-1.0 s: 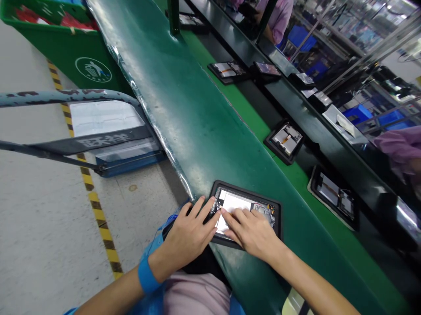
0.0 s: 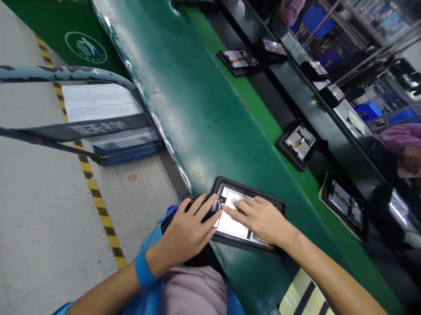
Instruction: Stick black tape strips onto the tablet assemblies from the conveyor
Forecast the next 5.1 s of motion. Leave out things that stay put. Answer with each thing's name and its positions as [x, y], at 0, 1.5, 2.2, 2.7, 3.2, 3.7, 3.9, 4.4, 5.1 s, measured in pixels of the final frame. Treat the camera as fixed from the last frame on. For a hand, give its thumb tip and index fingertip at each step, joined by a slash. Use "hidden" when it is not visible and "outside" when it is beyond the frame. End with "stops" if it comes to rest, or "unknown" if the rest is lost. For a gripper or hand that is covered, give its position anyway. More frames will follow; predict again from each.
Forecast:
left hand: [214, 225]/[221, 212] [224, 233]/[226, 211] [217, 230]/[222, 212] [267, 312]/[282, 292] outside/[307, 299] outside/[307, 291] unknown
right hand: [241, 215]/[225, 208] [226, 205]/[228, 209] [293, 232]/[293, 226] [330, 301]/[323, 296] [322, 297]/[313, 287] [318, 287]/[309, 280] [317, 286]/[308, 279] [318, 281]/[310, 282] [319, 288]/[310, 281]

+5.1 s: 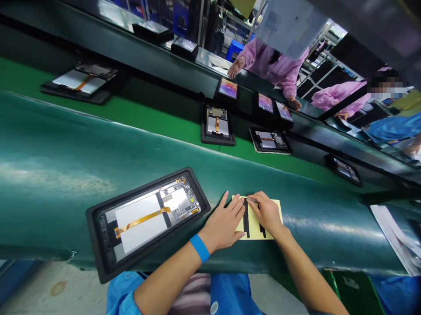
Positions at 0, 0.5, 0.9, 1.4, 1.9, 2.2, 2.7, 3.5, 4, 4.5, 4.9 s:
black tape strip: [246, 219] [246, 218] [247, 218] [247, 219] [248, 220] [249, 217] [250, 216] [237, 219] [179, 232] [113, 239] [114, 237]
left hand: [247, 234]/[245, 207] [246, 234]/[246, 207] [246, 233]/[246, 207] [246, 234]/[246, 207] [246, 235]/[246, 208] [247, 244]/[250, 217] [248, 242]/[249, 217] [238, 233]/[240, 207] [181, 237]/[195, 231] [96, 275]/[101, 253] [115, 265]/[118, 242]
right hand: [250, 200]/[247, 200] [249, 197]/[247, 200] [250, 198]/[249, 201] [258, 207]/[255, 209] [266, 214]/[263, 216] [263, 210]/[261, 211] [267, 206]/[265, 208] [242, 215]/[240, 221] [191, 203]/[188, 209] [117, 237]/[119, 237] [119, 230]/[122, 232]

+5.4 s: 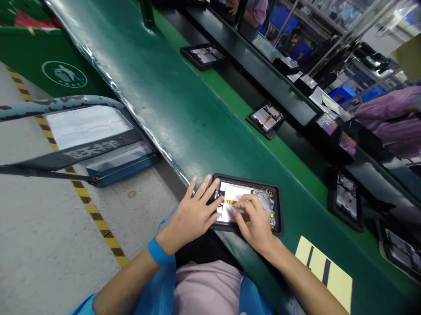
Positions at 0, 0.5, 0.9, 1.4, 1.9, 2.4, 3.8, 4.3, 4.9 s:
open tablet assembly in black tray: [246, 205] [258, 198] [340, 165] [365, 210] stops
open tablet assembly in black tray: [346, 197] [346, 197] [346, 197] [365, 208] [382, 204] [313, 201] [254, 208] [251, 207] [248, 207]
left hand: [221, 213]/[224, 198] [208, 187]/[212, 172] [229, 187]/[232, 174] [228, 183]/[227, 171] [227, 183]/[226, 172] [218, 178]/[214, 165] [220, 196]/[223, 174] [212, 201]/[219, 189] [221, 214]/[225, 199]
right hand: [237, 210]/[235, 208] [253, 219]/[252, 217] [308, 183]/[311, 179] [341, 219]/[341, 218] [351, 208]/[351, 213] [252, 184]/[252, 171] [226, 214]/[226, 200] stops

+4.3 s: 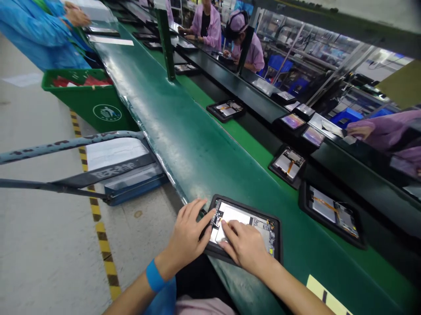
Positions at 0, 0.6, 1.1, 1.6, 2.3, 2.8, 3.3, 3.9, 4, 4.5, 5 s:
left hand: [207, 224]/[216, 211] [217, 238]/[222, 222] [217, 239]/[222, 222] [217, 238]/[222, 222] [215, 238]/[220, 223] [213, 237]/[220, 223] [214, 238]/[221, 223] [215, 239]/[221, 224] [215, 239]/[221, 225] [207, 237]/[217, 220] [158, 222]/[189, 210]
right hand: [221, 241]/[222, 223] [221, 241]/[222, 223] [221, 240]/[222, 223] [219, 245]/[221, 224] [218, 249]/[219, 224] [226, 237]/[220, 224] [226, 236]/[221, 225] [224, 218]/[226, 223] [224, 219]/[226, 222] [228, 216]/[228, 219] [209, 227]/[204, 218]

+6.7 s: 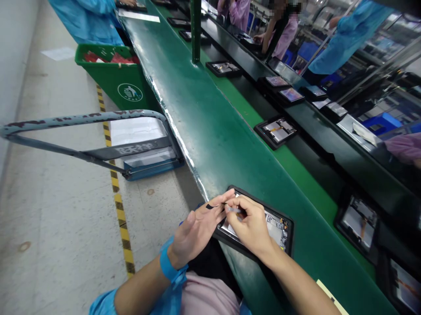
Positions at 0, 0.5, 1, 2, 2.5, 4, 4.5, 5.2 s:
open tablet assembly in black tray: [255, 225] [255, 225] [250, 228] [248, 226] [247, 226] [341, 214] [365, 223] [404, 224]
short black tape strip: [214, 206] [232, 209] hidden hidden hidden hidden hidden hidden
left hand: [194, 212]/[227, 198] [210, 207]/[217, 198] [216, 227]/[224, 218] [230, 233]/[234, 214] [230, 233]/[234, 215] [233, 206]/[245, 193] [237, 205]/[248, 194] [240, 204]/[248, 195]
right hand: [232, 210]/[226, 211] [238, 212]/[239, 216] [239, 212]/[241, 215] [236, 208]/[237, 209] [242, 201]/[243, 198] [318, 234]/[318, 234] [343, 239]/[345, 239] outside

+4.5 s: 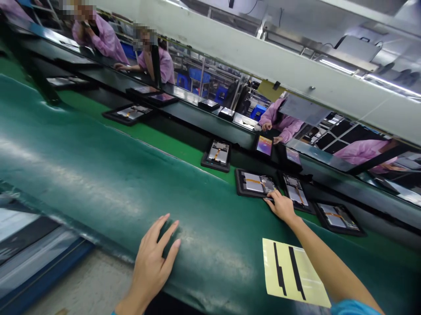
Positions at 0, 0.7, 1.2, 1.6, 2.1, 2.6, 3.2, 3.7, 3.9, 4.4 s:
open tablet assembly in black tray: [257, 184] [265, 175] stops
open tablet assembly on black pad: [295, 192] [295, 192] [293, 194] [290, 197] [286, 202] [232, 212] [219, 216] [221, 213] stops
left hand: [173, 240]/[178, 221] [176, 237]/[179, 222] [174, 236]/[177, 223] [174, 236]/[177, 224] [175, 237]/[179, 226] [161, 247]/[166, 234] [176, 229]/[178, 224] [200, 209]/[200, 208] [195, 210]/[197, 207] [197, 222]/[204, 211]
right hand: [265, 197]/[266, 196] [318, 205]/[319, 208] unknown

